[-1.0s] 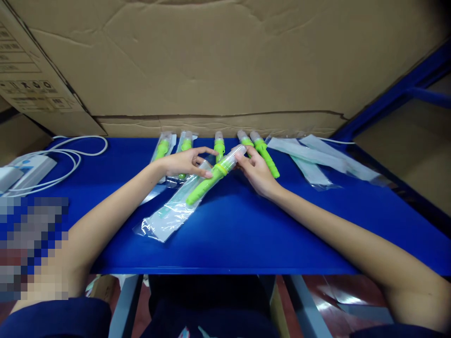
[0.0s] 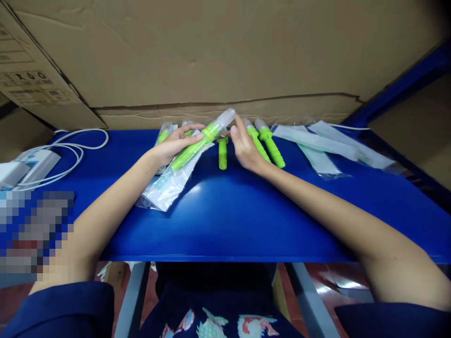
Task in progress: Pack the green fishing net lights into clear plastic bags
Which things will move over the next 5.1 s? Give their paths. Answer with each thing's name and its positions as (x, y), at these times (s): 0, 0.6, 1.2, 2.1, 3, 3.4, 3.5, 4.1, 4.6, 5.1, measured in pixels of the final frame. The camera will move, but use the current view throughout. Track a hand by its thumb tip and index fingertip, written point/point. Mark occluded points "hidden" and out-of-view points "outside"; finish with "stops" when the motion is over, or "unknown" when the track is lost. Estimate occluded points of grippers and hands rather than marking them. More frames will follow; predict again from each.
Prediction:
green fishing net light: (203, 140) (201, 131) (209, 147) (207, 157) (194, 170) (191, 173) (192, 171) stops
clear plastic bag with label: (180, 171) (183, 162) (190, 165) (193, 169) stops
green fishing net light: (223, 149) (245, 145) (255, 143) stops
left hand: (207, 136)/(206, 127) (202, 127)/(204, 124) (222, 143)/(220, 136) (223, 143)/(223, 145) (222, 147)/(222, 143) (221, 148)/(223, 143) (222, 148)/(224, 143) (221, 143)/(223, 145) (222, 146)/(222, 147) (221, 143)/(222, 142)
right hand: (229, 127)/(219, 119) (241, 147)/(238, 149) (236, 127)/(233, 125) (227, 138)/(228, 133) (224, 145)/(218, 145) (223, 144)/(216, 146) (223, 143)/(217, 146) (222, 144)/(219, 151) (221, 148)/(224, 136) (217, 150)/(219, 151)

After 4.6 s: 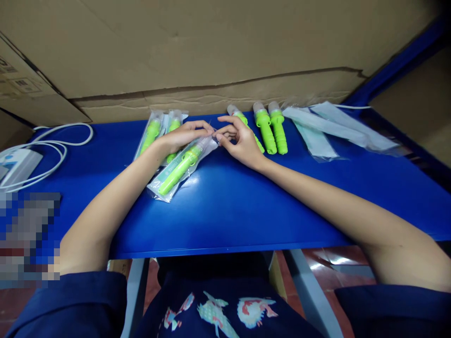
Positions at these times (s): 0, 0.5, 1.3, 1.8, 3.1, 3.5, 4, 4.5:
green fishing net light: (184, 165) (186, 163) (227, 166) (228, 169) (218, 165) (212, 163) stops
clear plastic bag with label: (183, 165) (184, 164) (228, 170) (229, 173) (218, 169) (211, 167) (212, 166) (214, 168)
left hand: (213, 135)/(214, 136) (213, 131)/(214, 131) (219, 130)/(217, 129) (217, 131)/(216, 132) (212, 126)/(212, 125) (208, 125)/(211, 122) stops
right hand: (212, 137)/(215, 123) (207, 139)/(212, 140) (220, 128)/(226, 122) (217, 129)/(223, 126) (213, 126)/(219, 125) (210, 122)/(216, 122) (212, 123)/(214, 121) (215, 128)/(217, 126)

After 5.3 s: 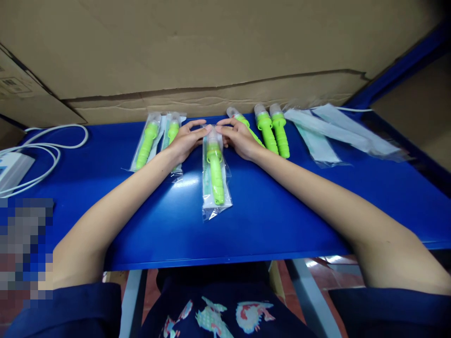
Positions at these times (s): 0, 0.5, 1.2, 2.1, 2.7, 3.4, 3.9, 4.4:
left hand: (211, 127)/(208, 122) (213, 127)/(212, 126) (212, 123)/(207, 135) (214, 124)/(206, 136) (222, 122)/(209, 140) (223, 126)/(207, 142) (209, 128)/(206, 131) (214, 134)/(218, 121)
right hand: (209, 126)/(219, 126) (211, 127)/(222, 135) (217, 119)/(224, 134) (215, 128)/(222, 136) (215, 128)/(228, 142) (214, 128)/(229, 141) (222, 120)/(227, 137) (219, 124)/(220, 117)

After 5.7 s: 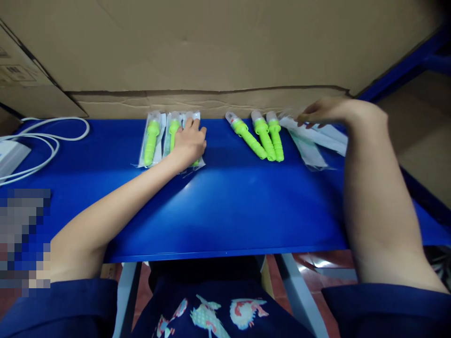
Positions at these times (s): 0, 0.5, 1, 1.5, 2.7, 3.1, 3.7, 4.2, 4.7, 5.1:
clear plastic bag with label: (194, 144) (189, 143) (187, 142) (189, 153) stops
green fishing net light: (246, 135) (246, 135) (246, 135) (246, 135) (246, 135) (246, 135) (248, 137) (224, 138) (222, 140) (243, 112)
clear plastic bag with label: (319, 135) (319, 132) (314, 120) hidden (234, 84) (209, 115) (191, 125) (168, 130) stops
left hand: (204, 140)/(203, 133) (199, 139)/(201, 135) (195, 139)/(195, 135) (221, 118)/(218, 114) (212, 100)/(203, 74) (211, 139)/(229, 95) (208, 141)/(218, 115) (200, 142)/(198, 127) (199, 142)/(197, 127) (200, 138)/(197, 124)

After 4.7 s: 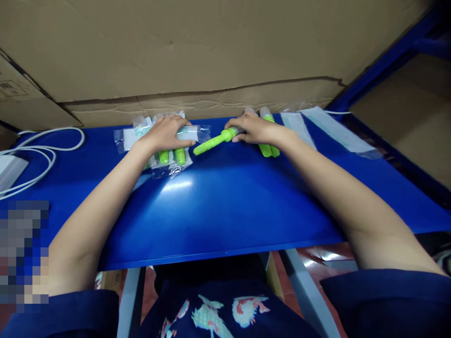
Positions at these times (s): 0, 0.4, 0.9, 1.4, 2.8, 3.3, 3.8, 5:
green fishing net light: (217, 140) (234, 110) (234, 118) (213, 129) (209, 135) (206, 136) (202, 137) (188, 141)
clear plastic bag with label: (162, 137) (162, 136) (165, 136) (169, 138) (173, 141) (172, 142) (171, 142) (177, 143)
left hand: (194, 143)/(191, 128) (194, 140)/(191, 126) (196, 139)/(193, 125) (202, 143)/(201, 128) (206, 143)/(205, 133) (205, 146)/(204, 135) (208, 148)/(208, 134) (216, 144)/(218, 134)
right hand: (233, 140)/(224, 132) (242, 120)/(239, 108) (241, 124)/(242, 113) (226, 132)/(219, 124) (223, 137)/(222, 128) (222, 134)/(222, 130) (217, 142)/(214, 123) (209, 133)/(211, 144)

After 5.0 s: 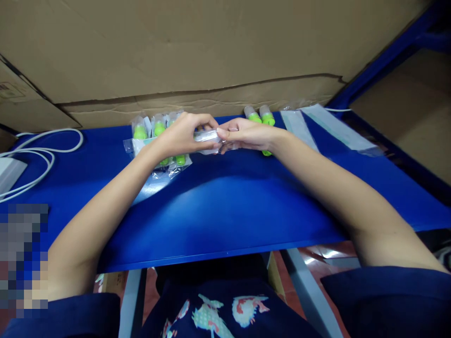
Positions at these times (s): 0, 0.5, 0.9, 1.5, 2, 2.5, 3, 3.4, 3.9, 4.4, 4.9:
green fishing net light: (187, 142) (184, 138) (184, 140) (181, 132) (180, 141) (200, 167) (201, 169) (205, 171) (209, 171) (213, 169) (217, 169)
clear plastic bag with label: (176, 144) (175, 140) (175, 142) (175, 135) (183, 139) (197, 164) (198, 172) (202, 173) (208, 177) (213, 176) (217, 176)
left hand: (216, 144)/(217, 134) (214, 140)/(213, 123) (216, 143)/(215, 127) (212, 128)/(213, 111) (218, 114)/(205, 120) (211, 120)/(201, 128) (201, 132)/(201, 131) (204, 132)/(199, 132) (204, 132)/(204, 129) (204, 130)/(206, 124) (203, 126)/(207, 132)
right hand: (208, 133)/(211, 144) (206, 126)/(210, 139) (203, 132)/(210, 137) (206, 120)/(208, 137) (216, 100)/(220, 120) (205, 119)/(212, 132) (199, 134)/(211, 142) (206, 137)/(207, 134) (209, 137)/(204, 131) (210, 135)/(205, 128) (213, 139)/(215, 137)

